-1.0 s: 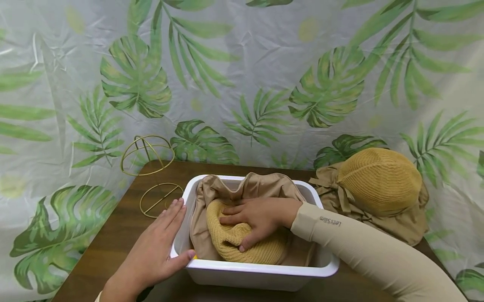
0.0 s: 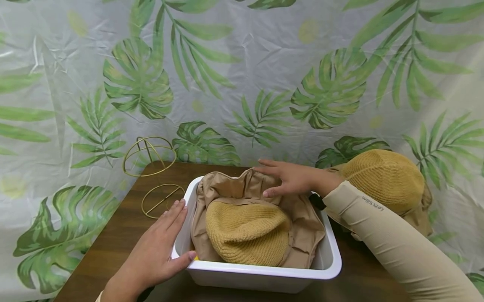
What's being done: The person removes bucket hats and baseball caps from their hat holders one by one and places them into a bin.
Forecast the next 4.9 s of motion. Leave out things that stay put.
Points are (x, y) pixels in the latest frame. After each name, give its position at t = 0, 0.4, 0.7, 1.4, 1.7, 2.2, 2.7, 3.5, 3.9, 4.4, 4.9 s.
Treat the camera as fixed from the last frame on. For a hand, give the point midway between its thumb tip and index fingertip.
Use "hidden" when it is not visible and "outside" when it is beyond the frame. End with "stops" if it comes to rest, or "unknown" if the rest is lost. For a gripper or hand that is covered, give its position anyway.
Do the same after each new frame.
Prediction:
yellow knit bucket hat with beige brim: (250, 223) (250, 223) (250, 226) (245, 233) (243, 234) (250, 229) (252, 232) stops
yellow woven bucket hat with khaki bow: (381, 185) (381, 185) (381, 185) (381, 185) (381, 185) (381, 185) (381, 185) (381, 185) (381, 185) (378, 195) (378, 195)
right hand: (261, 178) (254, 179) (247, 191) (235, 228) (233, 235) (247, 214) (312, 174) (394, 161) (394, 160) (389, 161) (388, 161)

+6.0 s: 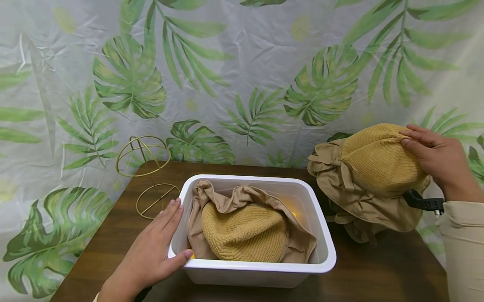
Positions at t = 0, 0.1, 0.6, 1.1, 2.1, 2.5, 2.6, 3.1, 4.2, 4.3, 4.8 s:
yellow woven bucket hat with khaki bow: (374, 172) (377, 170) (373, 153) (347, 144) (285, 148) (262, 166) (259, 171) (249, 195) (243, 209) (242, 209) (239, 211)
right hand: (403, 134) (406, 131) (407, 111) (384, 96) (318, 109) (292, 129) (286, 136) (267, 159) (248, 202) (247, 205) (237, 214)

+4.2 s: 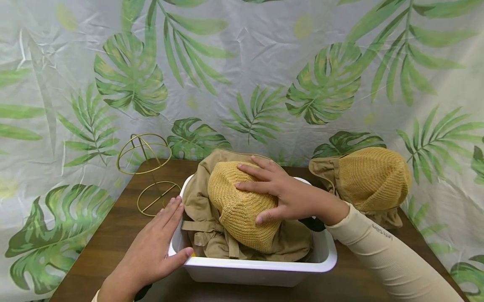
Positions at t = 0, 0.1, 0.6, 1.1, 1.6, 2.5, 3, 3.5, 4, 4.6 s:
yellow woven bucket hat with khaki bow: (244, 208) (242, 208) (240, 210) (238, 212) (236, 214) (236, 218) (236, 220) (237, 223) (236, 221) (239, 224)
right hand: (249, 201) (248, 204) (237, 212) (232, 218) (229, 225) unknown

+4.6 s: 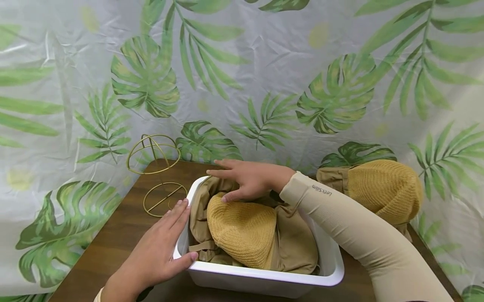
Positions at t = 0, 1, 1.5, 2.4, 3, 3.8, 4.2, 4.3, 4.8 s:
right hand: (219, 185) (224, 232) (220, 236) (300, 175) (386, 167) (401, 169) (400, 167) (399, 166) (399, 160)

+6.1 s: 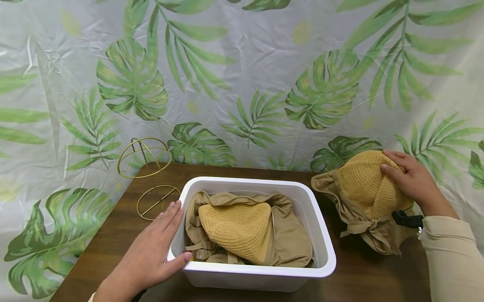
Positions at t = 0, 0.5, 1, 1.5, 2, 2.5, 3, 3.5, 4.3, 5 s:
yellow woven hat with khaki brim: (366, 193) (371, 187) (373, 162) (352, 141) (311, 131) (276, 132) (249, 161) (254, 164) (258, 179) (252, 197)
right hand: (385, 157) (392, 148) (410, 120) (387, 96) (343, 88) (302, 101) (263, 144) (256, 183) (241, 215) (236, 232)

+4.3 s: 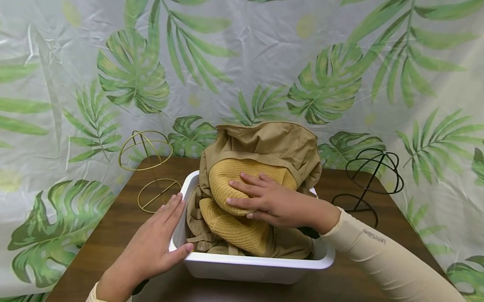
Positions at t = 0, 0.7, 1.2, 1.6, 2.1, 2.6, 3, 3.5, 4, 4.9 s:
yellow woven hat with khaki brim: (259, 174) (253, 192) (248, 208) (250, 194) (243, 195) (242, 195) (236, 203) (233, 210) (233, 213) (234, 214)
right hand: (242, 209) (236, 226) (229, 239) (231, 238) (263, 166) (270, 158) (247, 183) (227, 209) (223, 214) (217, 220)

